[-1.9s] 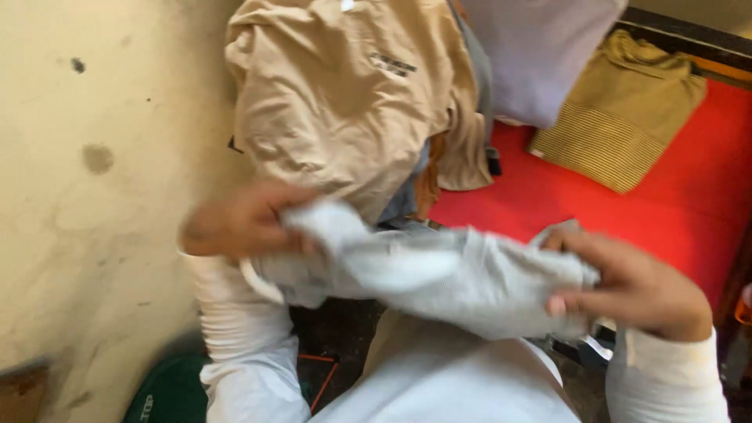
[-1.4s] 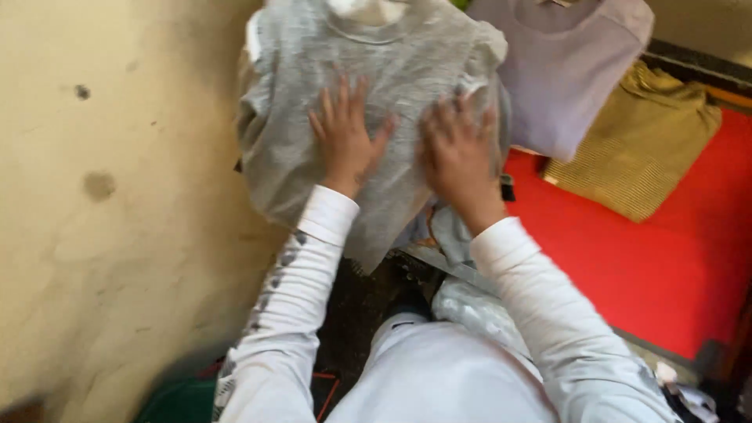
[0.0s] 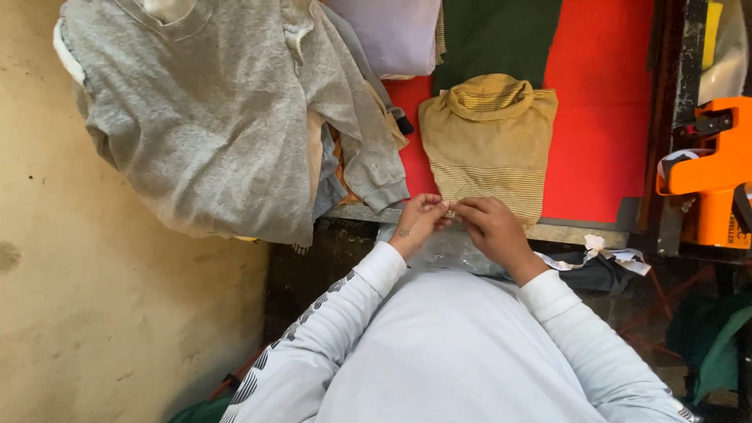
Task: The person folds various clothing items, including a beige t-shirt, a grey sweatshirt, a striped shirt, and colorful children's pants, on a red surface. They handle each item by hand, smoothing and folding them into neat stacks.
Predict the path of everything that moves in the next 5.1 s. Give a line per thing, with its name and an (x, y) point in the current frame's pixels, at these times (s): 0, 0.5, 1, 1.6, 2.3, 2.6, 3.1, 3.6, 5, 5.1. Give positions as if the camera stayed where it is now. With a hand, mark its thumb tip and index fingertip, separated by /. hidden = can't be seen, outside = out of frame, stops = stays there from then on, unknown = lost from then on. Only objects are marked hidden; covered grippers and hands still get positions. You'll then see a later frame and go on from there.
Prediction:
mustard striped turtleneck shirt: (488, 150) (487, 151) (476, 161) (480, 162) (473, 161) (464, 172) (462, 129) (464, 140) (491, 159) (489, 158)
left hand: (449, 201)/(442, 199) (434, 204)/(429, 202) (421, 216)/(413, 211) (452, 156)/(449, 137) (454, 226)/(472, 186) (416, 170)/(419, 148) (378, 109)/(351, 92) (418, 168)/(416, 176) (331, 153)/(324, 161) (356, 168)/(346, 160)
right hand: (462, 218)/(452, 211) (486, 223)/(483, 219) (595, 240)/(599, 238) (518, 162)/(526, 155) (513, 146)/(513, 128) (507, 184)/(514, 167) (569, 114)/(599, 75) (500, 184)/(495, 176) (597, 161)/(612, 150) (588, 168)/(589, 155)

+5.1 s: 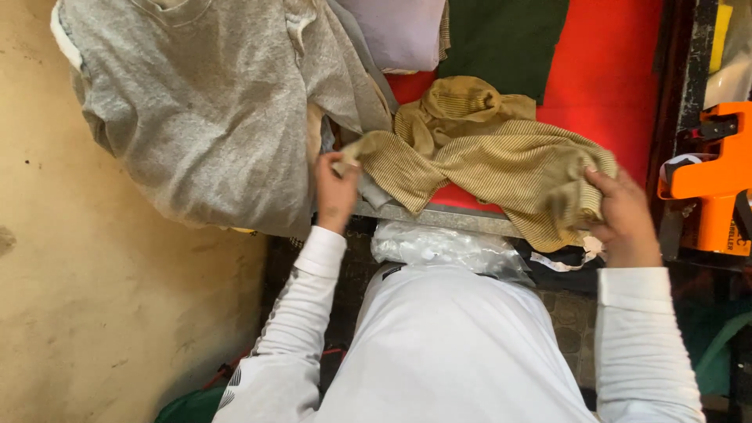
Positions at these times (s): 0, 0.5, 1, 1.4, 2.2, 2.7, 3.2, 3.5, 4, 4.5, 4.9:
mustard striped turtleneck shirt: (488, 159) (470, 154) (459, 157) (462, 162) (470, 177) (461, 164) (458, 161) (459, 160) (457, 159) (460, 168) (461, 171)
left hand: (354, 164)/(344, 157) (467, 204)/(480, 178) (436, 200)/(435, 201) (443, 210)/(439, 204) (392, 179)/(390, 168) (470, 210)/(477, 211) (464, 208)/(472, 199) (463, 209)/(462, 199) (474, 209)/(470, 223) (453, 215)/(454, 206) (414, 169)/(421, 156)
right hand: (586, 171)/(588, 158) (533, 170)/(536, 140) (511, 197)/(547, 171) (539, 225)/(529, 194) (552, 197)/(535, 191) (515, 185)/(529, 172) (481, 215)/(488, 197) (484, 213)/(479, 202) (488, 223)/(484, 217) (516, 219)/(510, 218) (509, 167)/(503, 160)

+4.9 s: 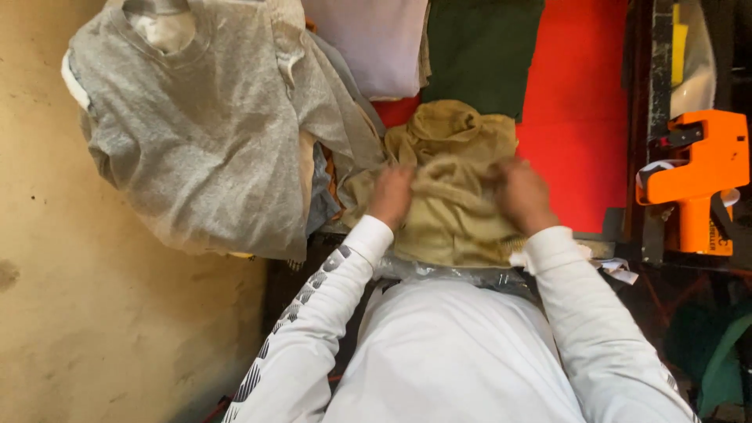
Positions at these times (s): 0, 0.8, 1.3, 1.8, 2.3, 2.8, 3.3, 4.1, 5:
mustard striped turtleneck shirt: (451, 186) (448, 200) (452, 216) (455, 219) (447, 225) (451, 219) (452, 229) (429, 230) (185, 104)
left hand: (406, 186)/(413, 173) (409, 220)/(417, 211) (398, 175)/(396, 173) (404, 158)/(406, 151) (420, 168)/(418, 167) (407, 150)/(419, 157) (426, 179)/(420, 170) (372, 212)/(371, 196) (207, 97)/(150, 68)
right hand: (496, 180)/(490, 173) (505, 190)/(508, 177) (524, 157)/(530, 153) (527, 168)/(526, 151) (474, 177)/(481, 164) (521, 178)/(511, 163) (507, 191)/(510, 173) (505, 173)/(516, 153) (212, 123)/(209, 64)

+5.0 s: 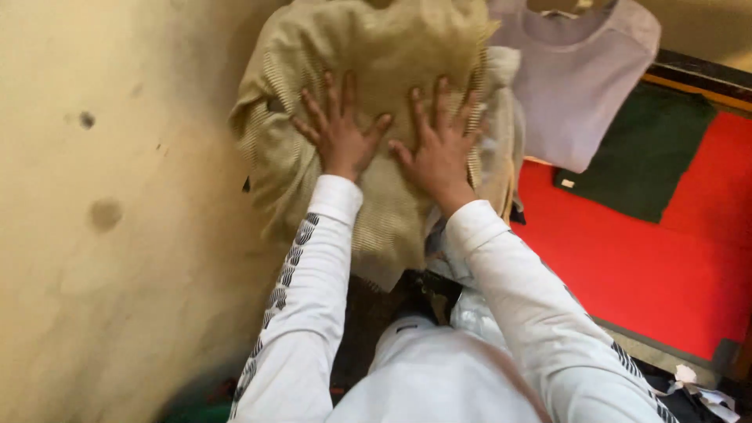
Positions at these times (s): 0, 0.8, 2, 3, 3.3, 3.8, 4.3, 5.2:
mustard striped turtleneck shirt: (370, 118) (353, 133) stops
dark green folded garment: (640, 153) (643, 147) (630, 253) (668, 285) stops
lavender folded top: (570, 80) (570, 80) (570, 80) (592, 99) (612, 145) (725, 226) outside outside
pink rabbit-print shirt: hidden hidden hidden hidden (651, 68) (651, 68) (568, 102) (714, 198)
left hand: (392, 116)/(349, 72) (496, 253)/(488, 225) (550, 288)/(544, 260) (571, 164)/(588, 151) (598, 230)/(617, 218) (532, 202)/(559, 181) (488, 183)/(497, 150) (552, 167)/(573, 148)
right hand: (387, 143)/(414, 88) (587, 214)/(614, 184) (582, 311)/(580, 307) (589, 234)/(583, 220) (605, 189)/(620, 176) (675, 264)/outside (545, 174)/(574, 135) (626, 254)/(645, 217)

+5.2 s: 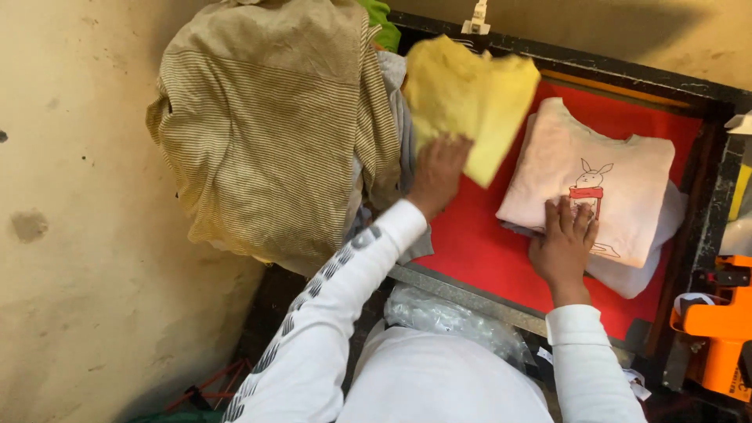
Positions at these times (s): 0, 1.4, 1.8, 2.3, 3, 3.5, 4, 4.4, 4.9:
pink rabbit-print shirt: (587, 182) (621, 140) (621, 140) (621, 140) (621, 140) (621, 140) (621, 140) hidden hidden
yellow buttoned shirt: (470, 100) (487, 257) (491, 253) (581, 234) (615, 197) (610, 214) stops
colorful turquoise children's pants: hidden (456, 127) (456, 127) (461, 112) (481, 168) (484, 282) (493, 281) (493, 279) (495, 270)
left hand: (458, 161)/(473, 142) (487, 289)/(482, 267) (492, 260)/(491, 249) (454, 182)/(467, 163) (482, 205)/(485, 183) (464, 254)/(456, 216) (480, 244)/(476, 253) (478, 249)/(445, 210) (476, 282)/(478, 250)
right hand: (535, 241)/(550, 204) (498, 271)/(531, 247) (507, 263)/(530, 242) (503, 258)/(520, 221) (540, 215)/(560, 174) (501, 267)/(506, 248) (531, 261)/(548, 241) (485, 293)/(484, 284) (461, 319)/(465, 322)

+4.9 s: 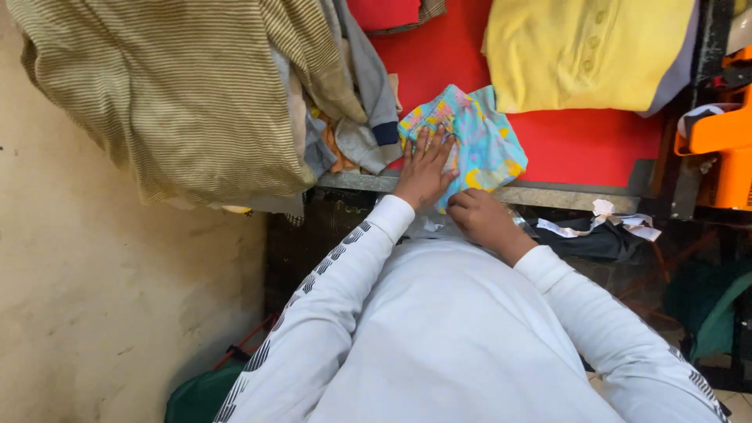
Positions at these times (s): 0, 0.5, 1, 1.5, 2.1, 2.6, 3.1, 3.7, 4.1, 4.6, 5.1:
colorful turquoise children's pants: (464, 143) (474, 144) (471, 146) (467, 145) (468, 146) (472, 141) (469, 146) (497, 148) (493, 156) (489, 155) (480, 166)
left hand: (457, 172)/(452, 137) (456, 169)/(453, 136) (454, 174)/(451, 139) (456, 174)/(451, 140) (485, 135)/(499, 102) (484, 135)/(500, 101) (426, 144)/(422, 131) (442, 153)/(445, 137) (428, 131)/(425, 107) (446, 182)/(449, 158) (446, 145)/(453, 139)
right hand: (449, 213)/(453, 215) (490, 216)/(485, 208) (605, 210)/(629, 195) (508, 116)/(505, 108) (508, 116)/(507, 111) (559, 162)/(562, 159) (589, 198)/(608, 178) (544, 139)/(526, 122) (577, 105)/(570, 113) (486, 195)/(493, 167) (496, 119)/(498, 118)

